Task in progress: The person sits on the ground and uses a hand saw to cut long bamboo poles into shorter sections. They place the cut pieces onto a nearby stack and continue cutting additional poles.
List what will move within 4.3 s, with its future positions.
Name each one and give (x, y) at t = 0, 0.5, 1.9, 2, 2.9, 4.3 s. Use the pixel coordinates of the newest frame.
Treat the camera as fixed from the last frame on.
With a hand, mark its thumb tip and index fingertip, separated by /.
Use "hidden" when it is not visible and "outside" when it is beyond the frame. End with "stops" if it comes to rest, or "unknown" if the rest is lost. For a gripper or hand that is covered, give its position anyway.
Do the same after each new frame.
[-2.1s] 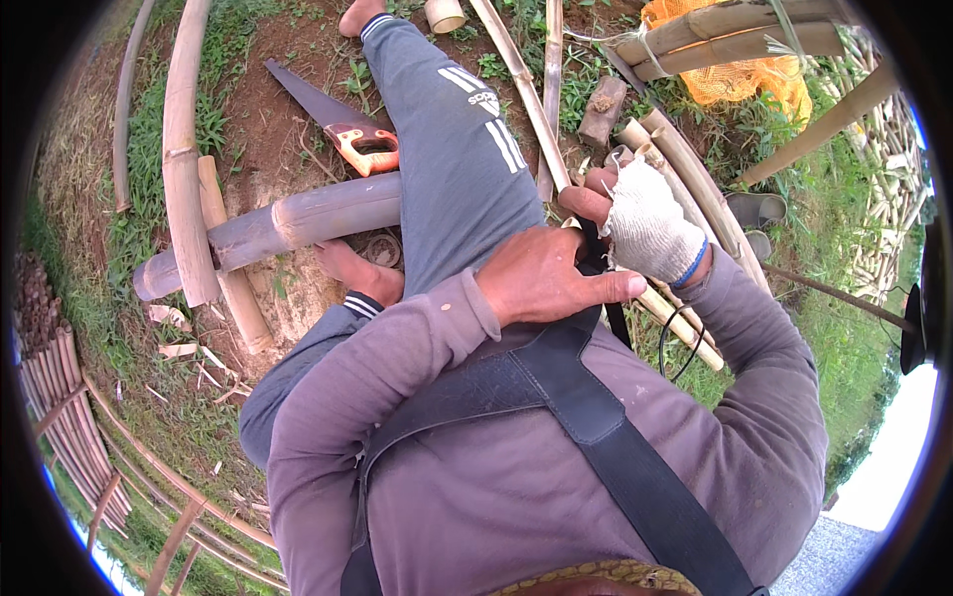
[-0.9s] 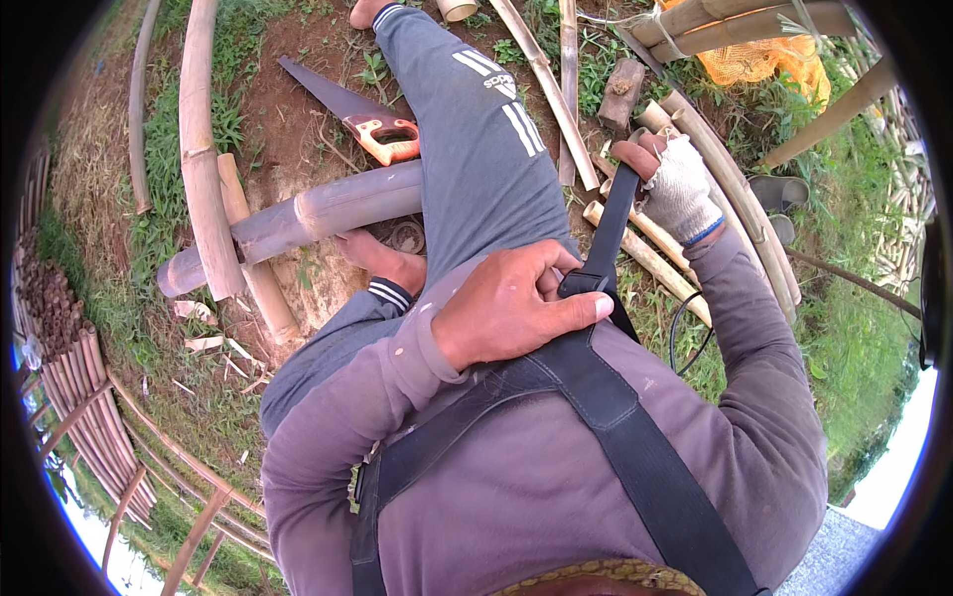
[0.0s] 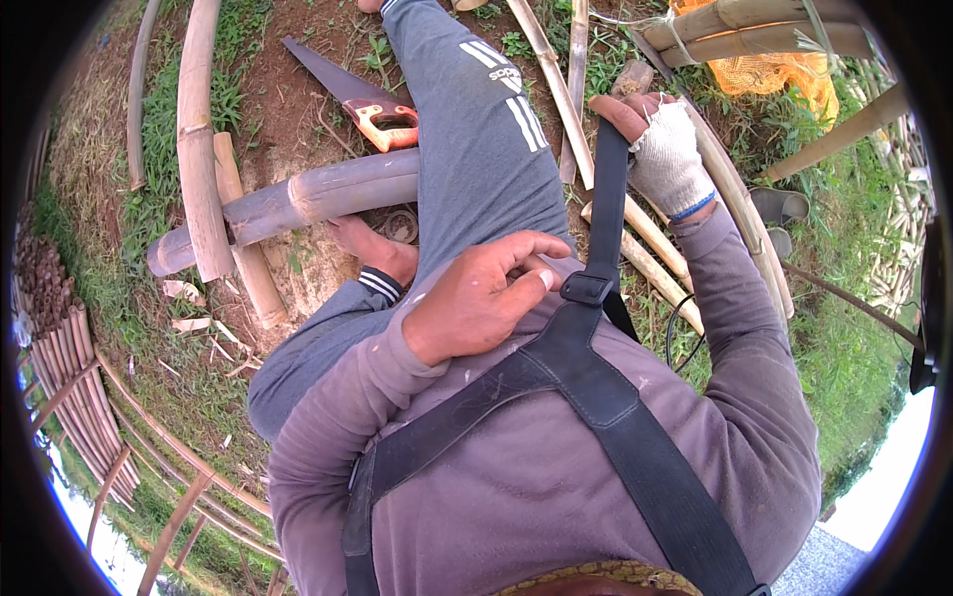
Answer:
long thick pale bamboo pole: (195, 131) (195, 131) (171, 96) (177, 81) (147, 232) (258, 314)
left hand: (547, 278)/(563, 252) (461, 265)/(465, 231) (233, 223)/(188, 222) (231, 207)/(182, 207) (297, 478)/(246, 476) (313, 447)/(316, 419)
right hand: (610, 135)/(591, 102) (643, 178)/(632, 167) (412, 147)/(421, 134) (409, 147)/(417, 134) (207, 42)/(238, 45) (384, 186)/(374, 189)

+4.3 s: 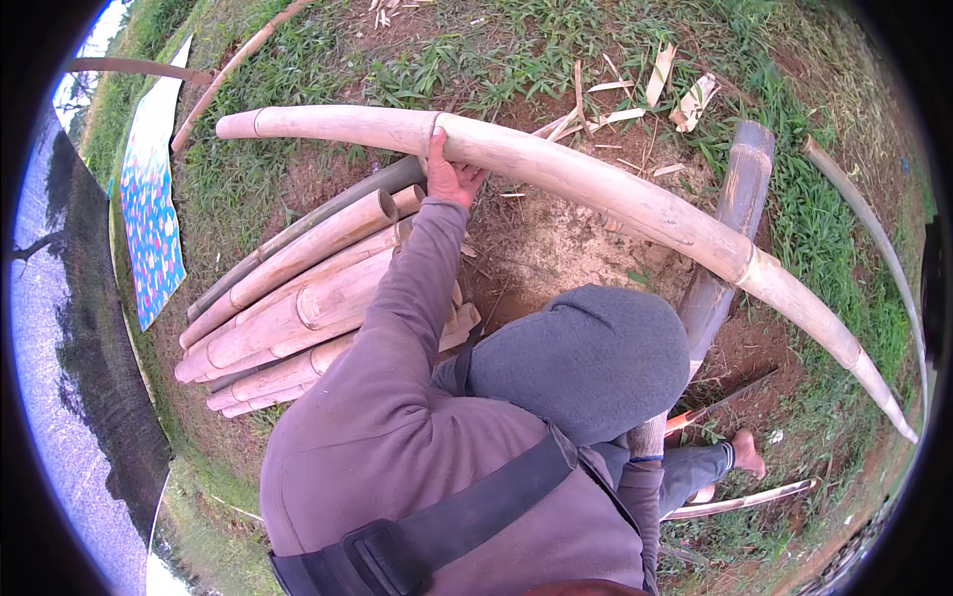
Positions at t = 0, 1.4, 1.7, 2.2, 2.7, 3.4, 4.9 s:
long thick pale bamboo pole: (633, 201) (738, 227) (742, 233) (813, 348) (769, 288) (769, 288) (688, 226)
thin split bamboo strip: (744, 499) (709, 494) (717, 513) (844, 431) (693, 262) (471, 177) (538, 155)
left hand: (436, 128)/(459, 133) (574, 289)/(578, 278) (586, 309)/(591, 299) (739, 328)/(790, 314) (672, 259)/(697, 253) (458, 169)/(461, 155) (578, 212)/(611, 158)
right hand: (635, 396)/(637, 379) (590, 497)/(584, 499) (614, 512)/(603, 509) (668, 529)/(673, 540) (722, 433)/(739, 436) (689, 325)/(705, 307) (631, 211)/(665, 189)

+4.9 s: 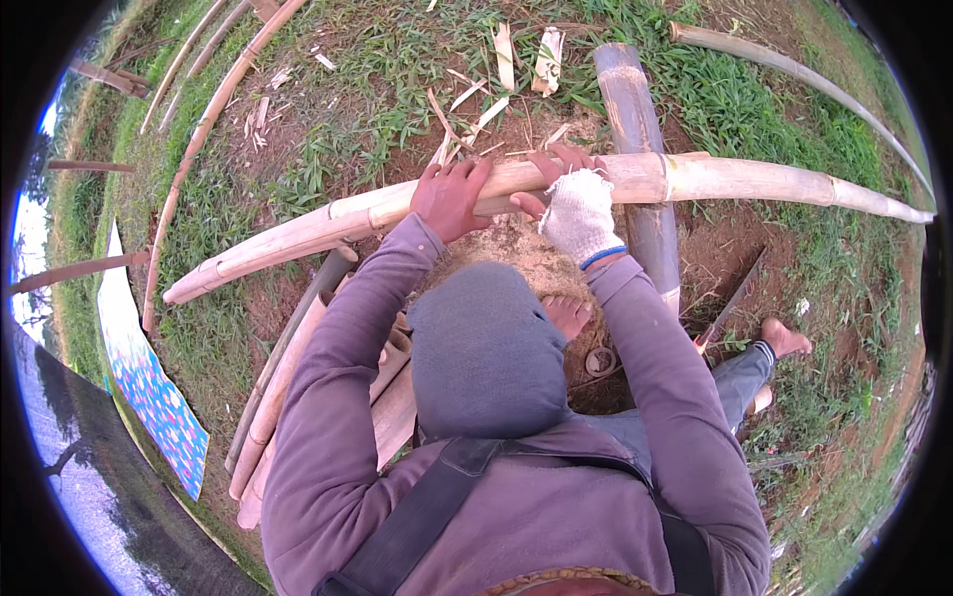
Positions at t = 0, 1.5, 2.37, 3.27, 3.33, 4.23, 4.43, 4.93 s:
hand saw with orange handle: (725, 314) (693, 236) (578, 234) (570, 197) (571, 194) (679, 298) (679, 295) (687, 281)
long thick pale bamboo pole: (573, 182) (609, 183) (580, 183) (582, 190) (586, 188) (629, 200) (619, 195) (639, 189)
thin split bamboo strip: (417, 201) (407, 206) (402, 216) (395, 224) (395, 222) (361, 274) (448, 241) (448, 241)
left hand: (487, 224)/(487, 162) (518, 209)/(521, 154) (520, 210)/(526, 154) (524, 217)/(530, 162) (523, 215)/(530, 159) (486, 240)/(486, 203) (475, 209)/(471, 156) (475, 213)/(483, 156)
right hand: (524, 199)/(544, 159) (655, 336)/(673, 329) (582, 324)/(588, 319) (582, 300)/(588, 297) (575, 285)/(583, 281) (659, 381)/(668, 374) (661, 381)/(671, 372) (664, 371)/(674, 364)

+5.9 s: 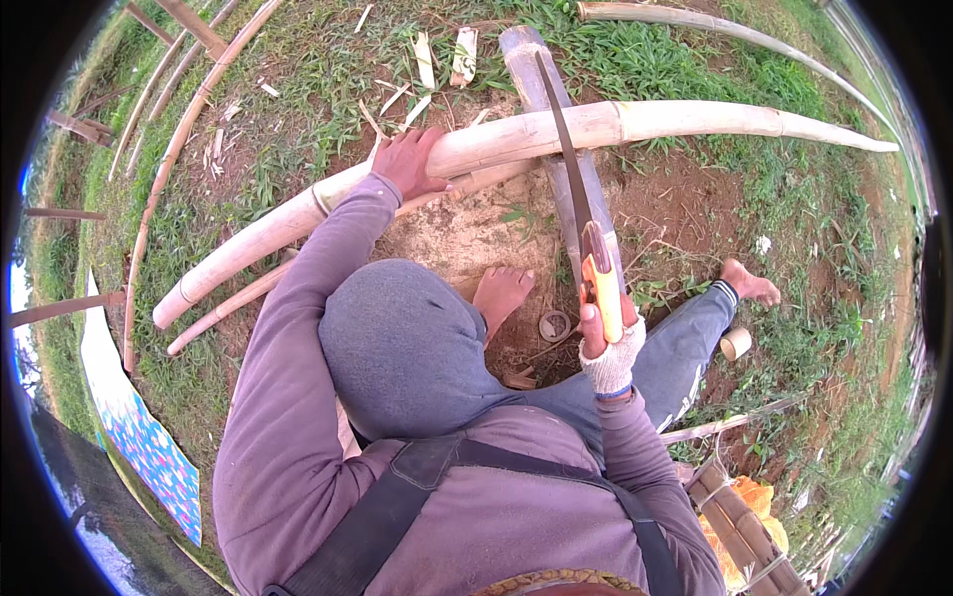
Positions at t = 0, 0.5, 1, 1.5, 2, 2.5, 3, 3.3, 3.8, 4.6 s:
hand saw with orange handle: (582, 206) (557, 197) (559, 226) (542, 169) (560, 215) (565, 234) (554, 213) (534, 131) (532, 124) (572, 237)
long thick pale bamboo pole: (529, 136) (521, 137) (514, 141) (511, 141) (506, 143) (502, 144) (500, 143) (508, 144) (506, 141) (503, 148)
left hand: (444, 188)/(435, 129) (396, 205)/(379, 157) (395, 205)/(382, 159) (396, 202)/(384, 158) (397, 206)/(384, 159) (396, 204)/(384, 159) (401, 207)/(387, 160) (405, 203)/(391, 156) (407, 199)/(389, 152) (400, 209)/(384, 159)
right hand: (585, 307)/(595, 294) (582, 288)/(595, 263) (588, 321)/(600, 284) (577, 242)/(586, 213) (590, 297)/(597, 265) (598, 323)/(599, 294) (583, 295)/(592, 266) (558, 192)/(571, 166) (553, 190)/(574, 162) (596, 328)/(611, 297)

